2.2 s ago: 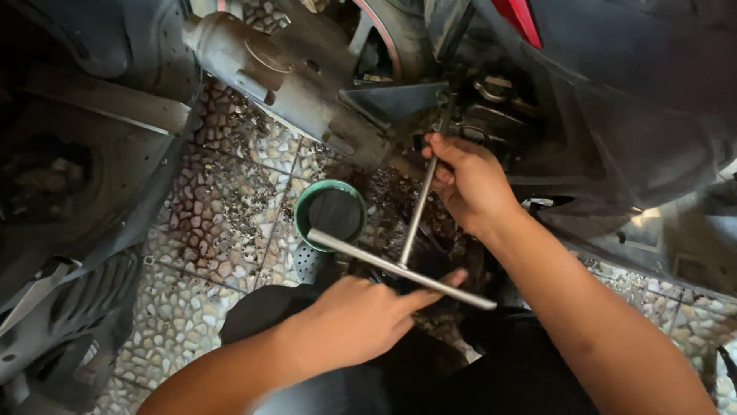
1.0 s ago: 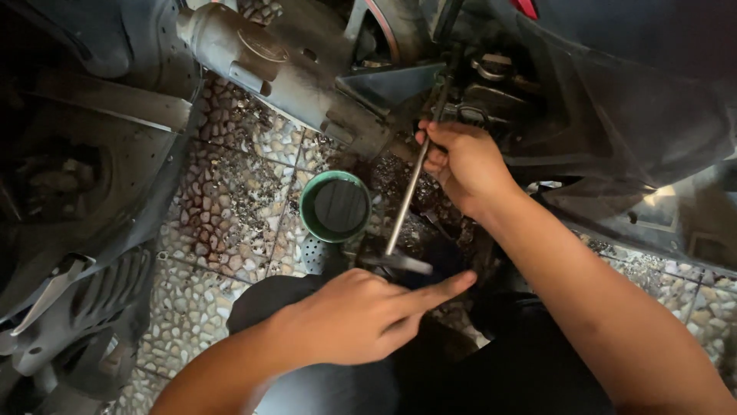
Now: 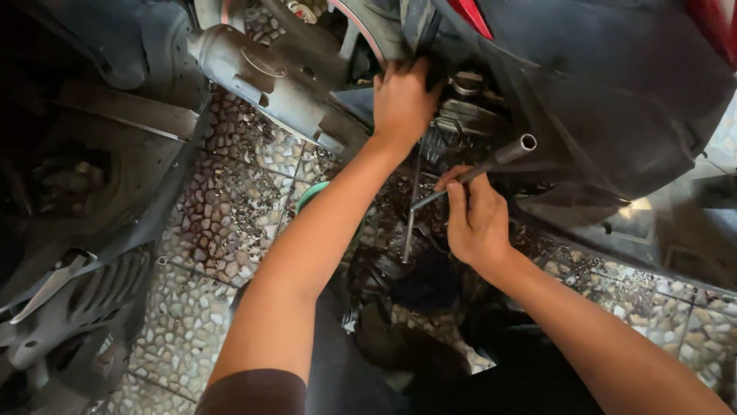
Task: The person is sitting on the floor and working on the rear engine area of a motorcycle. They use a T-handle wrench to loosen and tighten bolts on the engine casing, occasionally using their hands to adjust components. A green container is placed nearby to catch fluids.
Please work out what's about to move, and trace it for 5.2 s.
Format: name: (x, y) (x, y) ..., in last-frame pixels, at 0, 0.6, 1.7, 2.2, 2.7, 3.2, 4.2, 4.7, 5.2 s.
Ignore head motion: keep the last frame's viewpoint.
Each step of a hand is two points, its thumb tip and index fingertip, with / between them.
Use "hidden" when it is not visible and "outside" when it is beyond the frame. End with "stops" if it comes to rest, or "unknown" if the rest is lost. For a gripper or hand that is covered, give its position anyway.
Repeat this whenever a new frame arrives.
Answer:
metal T-handle socket wrench: (449, 188) (450, 182) (483, 219) (452, 241) (522, 213) (560, 273) (568, 279) (565, 278) (567, 267)
small metal bolt with washer: hidden hidden (451, 150) (429, 160) (437, 179) (490, 238) (492, 244) (491, 238) (474, 228)
left hand: (441, 81)/(427, 69) (438, 89)/(436, 74) (424, 139)/(448, 125) (411, 169)/(426, 156) (414, 189)/(412, 185) (458, 234)/(462, 219) (465, 245)/(476, 227) (467, 241)/(476, 219) (461, 233)/(471, 218)
right hand: (452, 178)/(448, 179) (453, 172)/(448, 176) (459, 220)/(447, 218) (445, 244)/(436, 253) (512, 226)/(488, 217) (516, 247)/(532, 235) (507, 251)/(531, 236) (501, 245)/(522, 239) (535, 246)/(531, 238)

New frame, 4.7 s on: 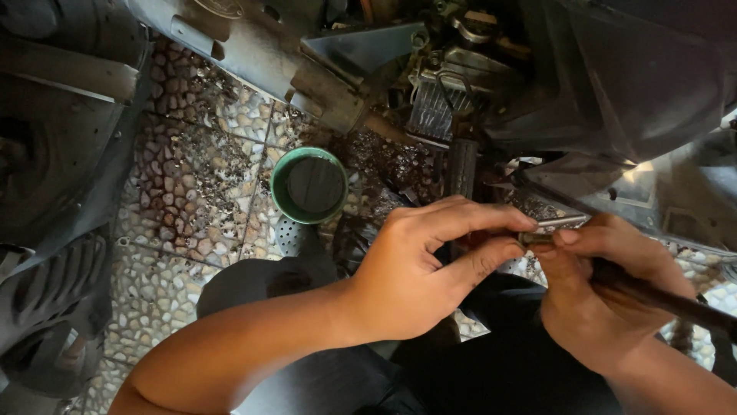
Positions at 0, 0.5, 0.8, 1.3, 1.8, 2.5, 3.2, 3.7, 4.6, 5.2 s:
metal T-handle socket wrench: (628, 285) (645, 283) (621, 276) (498, 224) (487, 218) (477, 228) (481, 226) (492, 223) (489, 219) (491, 226)
small metal bolt with washer: (537, 240) (525, 237) (514, 217) (463, 175) (478, 198) (469, 216) (476, 221) (496, 212) (490, 207) (493, 229)
left hand: (514, 252)/(525, 222) (507, 243)/(521, 223) (495, 237)/(502, 207) (456, 208)/(440, 193) (470, 232)/(449, 211) (460, 237)/(451, 215) (462, 241)/(460, 217) (470, 241)/(475, 204) (467, 224)/(468, 188) (476, 246)/(483, 221)
right hand: (541, 240)/(572, 236) (604, 256)/(589, 239) (648, 301)/(583, 223) (491, 230)/(474, 228) (481, 225)/(466, 215) (472, 233)/(458, 215) (477, 231)/(468, 230) (487, 227)/(468, 205) (486, 226)/(468, 202) (482, 229)/(476, 212)

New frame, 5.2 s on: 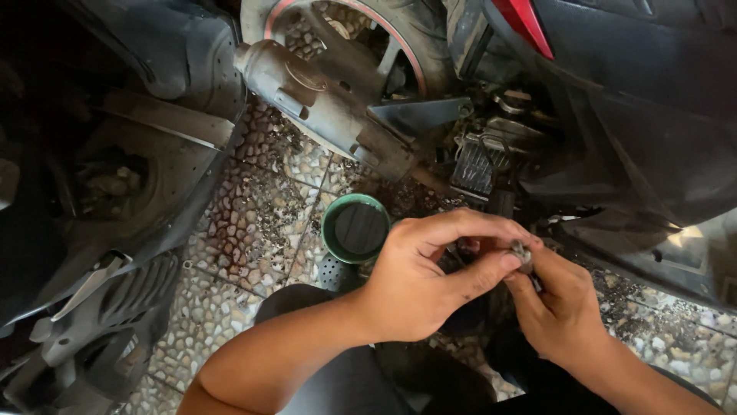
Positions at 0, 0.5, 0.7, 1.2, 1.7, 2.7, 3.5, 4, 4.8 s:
metal T-handle socket wrench: (522, 267) (516, 271) (508, 258) (512, 258) (508, 258) (513, 256) stops
small metal bolt with washer: (519, 250) (511, 238) (507, 237) (510, 240) (506, 239) (515, 227) (516, 223) (511, 229) (507, 220)
left hand: (506, 263)/(512, 244) (498, 249)/(510, 232) (498, 247)/(511, 237) (499, 249)/(516, 237) (485, 226)/(512, 232) (496, 239)/(514, 223) (499, 243)/(504, 222) (496, 241)/(508, 225) (489, 224)/(511, 213)
right hand: (513, 270)/(508, 254) (517, 262)/(505, 260) (506, 267)/(497, 262) (509, 261)/(498, 247) (507, 260)/(497, 251) (514, 256)/(502, 262) (526, 260)/(516, 256) stops

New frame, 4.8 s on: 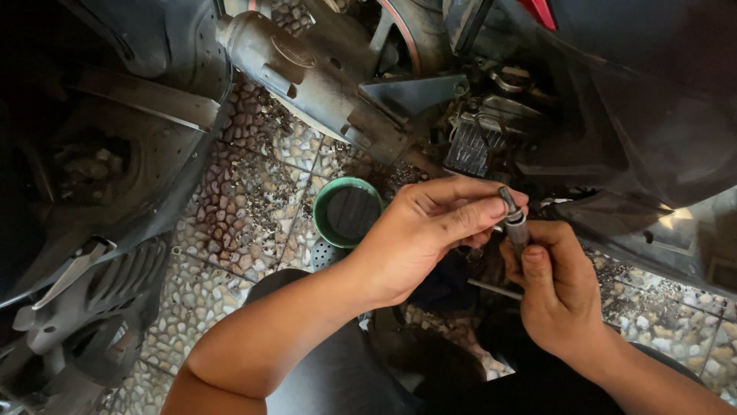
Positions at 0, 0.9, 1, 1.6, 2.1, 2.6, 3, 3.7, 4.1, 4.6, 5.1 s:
metal T-handle socket wrench: (518, 243) (519, 242) (517, 241) (516, 242) (516, 241) (516, 240) (520, 240) (520, 237) (515, 237) (513, 266) (472, 251)
small metal bolt with washer: (510, 204) (516, 215) (513, 215) (511, 218) (508, 207) (511, 211) (516, 209) (519, 212) (513, 214) (510, 184) (520, 194)
left hand: (491, 208)/(514, 197) (503, 227)/(511, 211) (502, 227)/(510, 210) (501, 230)/(506, 212) (488, 211)/(509, 195) (494, 218)/(511, 198) (497, 222)/(512, 204) (494, 224)/(510, 200) (498, 229)/(515, 198) (501, 201)/(515, 187) (512, 208)/(531, 191)
right hand: (529, 249)/(518, 242) (530, 248)/(517, 244) (528, 248)/(515, 242) (525, 248)/(512, 239) (528, 248)/(513, 241) (527, 246)/(512, 240) (529, 245)/(516, 239) (528, 244)/(518, 237) (518, 240)/(510, 239) (516, 227)/(514, 233) (505, 222)/(499, 214)

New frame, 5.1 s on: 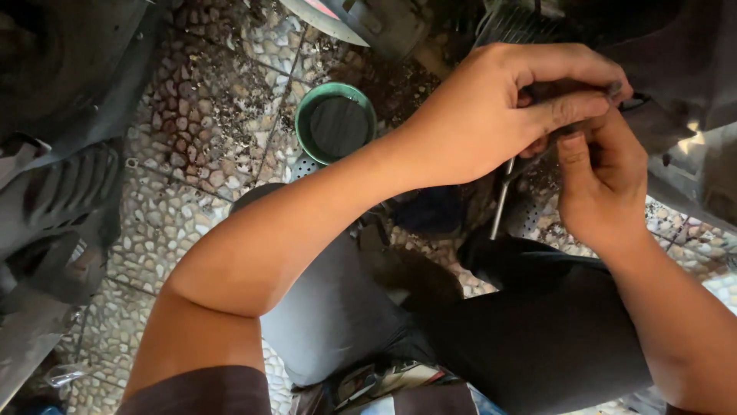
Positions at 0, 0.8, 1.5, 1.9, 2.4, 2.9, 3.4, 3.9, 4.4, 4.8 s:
metal T-handle socket wrench: (512, 167) (494, 177) (563, 171) (564, 167) (565, 166) (566, 173) (564, 162) (549, 154) (519, 158) (488, 175)
left hand: (600, 108)/(624, 88) (606, 116)/(619, 103) (399, 128)/(402, 121) (405, 166)/(406, 163) (409, 179)/(415, 165) (404, 180)/(403, 177) (459, 113)/(460, 100) (455, 81)/(455, 72) (442, 109)/(455, 81) (477, 184)/(490, 172)
right hand: (567, 132)/(550, 124) (562, 136)/(555, 123) (609, 127)/(583, 127) (599, 117)/(576, 126) (599, 115)/(576, 125) (607, 117)/(583, 121) (591, 132)/(574, 129) (561, 137)/(551, 137) (525, 168)/(546, 169) (501, 182)/(505, 160)

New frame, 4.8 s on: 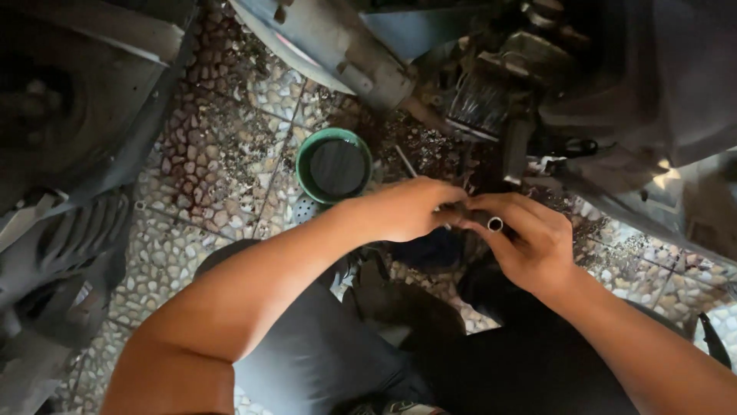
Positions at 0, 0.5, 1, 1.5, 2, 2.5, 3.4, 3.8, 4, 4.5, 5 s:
metal T-handle socket wrench: (463, 214) (421, 195) (421, 209) (423, 216) (419, 221) (419, 222) (426, 220) (424, 221) (424, 221) (441, 229) (427, 219)
left hand: (455, 222)/(468, 210) (437, 179)/(431, 186) (443, 183)/(432, 192) (440, 186)/(431, 188) (442, 188)/(430, 192) (443, 183)/(431, 193) (446, 172)/(444, 175) (447, 168)/(449, 174) (443, 169)/(448, 171) (446, 170)/(450, 178) (445, 176)/(446, 180)
right hand: (474, 223)/(475, 202) (415, 262)/(423, 228) (416, 296)/(414, 277) (424, 307)/(434, 304) (423, 305)/(420, 304) (422, 306)/(421, 302) (452, 302)/(441, 287) (446, 280)/(443, 279) (408, 262)/(422, 272) (393, 278)/(394, 274) (389, 315)/(391, 311)

